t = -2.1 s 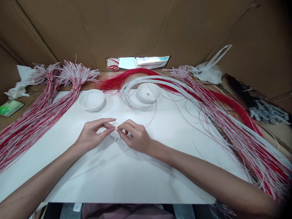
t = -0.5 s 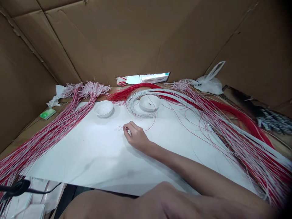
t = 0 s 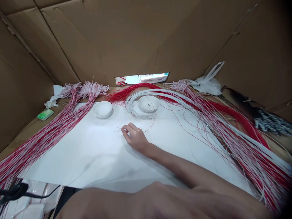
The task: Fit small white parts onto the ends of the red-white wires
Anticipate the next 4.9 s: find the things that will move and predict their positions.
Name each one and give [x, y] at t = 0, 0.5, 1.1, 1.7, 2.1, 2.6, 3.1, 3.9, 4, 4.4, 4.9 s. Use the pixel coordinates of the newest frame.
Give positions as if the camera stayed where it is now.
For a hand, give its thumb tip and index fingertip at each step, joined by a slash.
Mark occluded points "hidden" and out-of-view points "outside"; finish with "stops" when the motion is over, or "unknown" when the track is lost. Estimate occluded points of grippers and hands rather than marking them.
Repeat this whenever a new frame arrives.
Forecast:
thin red wire: [152, 125] [152, 124] [151, 123] [148, 122] [149, 123] [148, 122] [145, 122] stops
right hand: [124, 130]/[122, 131] [124, 130]/[123, 132] [124, 132]/[123, 134] [124, 133]/[123, 135] [126, 130]/[126, 132] [125, 131]/[124, 133] [123, 134]/[123, 136] stops

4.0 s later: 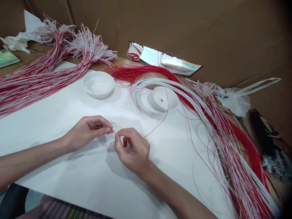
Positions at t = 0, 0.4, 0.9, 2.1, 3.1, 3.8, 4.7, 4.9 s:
left hand: [111, 129]/[110, 129] [111, 130]/[111, 129] [111, 130]/[111, 129] [112, 131]/[112, 132] [106, 132]/[112, 133] [109, 131]/[110, 131] [107, 127]/[109, 129] [106, 125]/[108, 125]

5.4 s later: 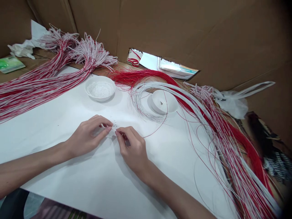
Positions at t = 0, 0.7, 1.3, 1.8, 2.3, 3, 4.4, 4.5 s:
left hand: [110, 128]/[113, 126] [111, 116]/[113, 117] [113, 127]/[112, 127] [113, 129]/[113, 128] [113, 131]/[114, 129] stops
right hand: [119, 133]/[116, 133] [120, 132]/[117, 134] [123, 134]/[121, 136] [123, 134]/[120, 136] [122, 135]/[119, 136] [120, 136]/[117, 138] [120, 135]/[116, 134] [119, 134]/[117, 134]

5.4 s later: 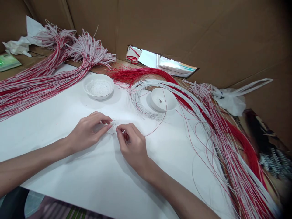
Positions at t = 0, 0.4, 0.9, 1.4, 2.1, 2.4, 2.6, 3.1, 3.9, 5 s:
left hand: [110, 126]/[112, 123] [111, 126]/[112, 124] [111, 124]/[112, 124] [112, 127]/[113, 126] [113, 129]/[112, 128] [114, 129]/[113, 129] [113, 129]/[112, 129] [113, 131]/[113, 132] [110, 130]/[113, 132] [114, 129]/[120, 115]

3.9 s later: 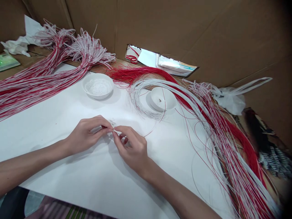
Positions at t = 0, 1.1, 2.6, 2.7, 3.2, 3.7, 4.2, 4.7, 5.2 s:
left hand: [110, 129]/[112, 131] [113, 128]/[119, 114] [114, 127]/[119, 127] [114, 127]/[118, 128] [112, 126]/[113, 126] [112, 128]/[113, 126] [111, 128]/[113, 127] [110, 130]/[114, 129] [111, 131]/[113, 130]
right hand: [117, 133]/[113, 133] [121, 129]/[117, 130] [123, 125]/[122, 127] [123, 126]/[122, 127] [120, 130]/[118, 132] [119, 132]/[118, 134] [118, 132]/[117, 134] [117, 134]/[115, 135] [117, 134]/[115, 135]

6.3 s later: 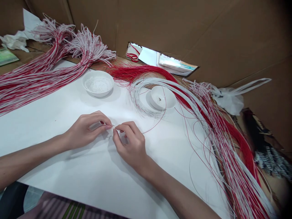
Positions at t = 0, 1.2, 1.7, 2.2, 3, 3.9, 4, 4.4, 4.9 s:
left hand: [109, 126]/[112, 127] [112, 123]/[114, 122] [112, 123]/[113, 123] [112, 123]/[112, 124] [112, 125]/[113, 126] [109, 125]/[111, 126] [108, 122]/[110, 123] [108, 118]/[111, 117] [108, 121]/[111, 121]
right hand: [118, 130]/[116, 130] [122, 124]/[121, 126] [120, 128]/[118, 130] [120, 129]/[118, 131] [118, 130]/[116, 131] [119, 129]/[117, 131] [124, 130]/[119, 130] [120, 127]/[115, 128] [118, 127]/[117, 129]

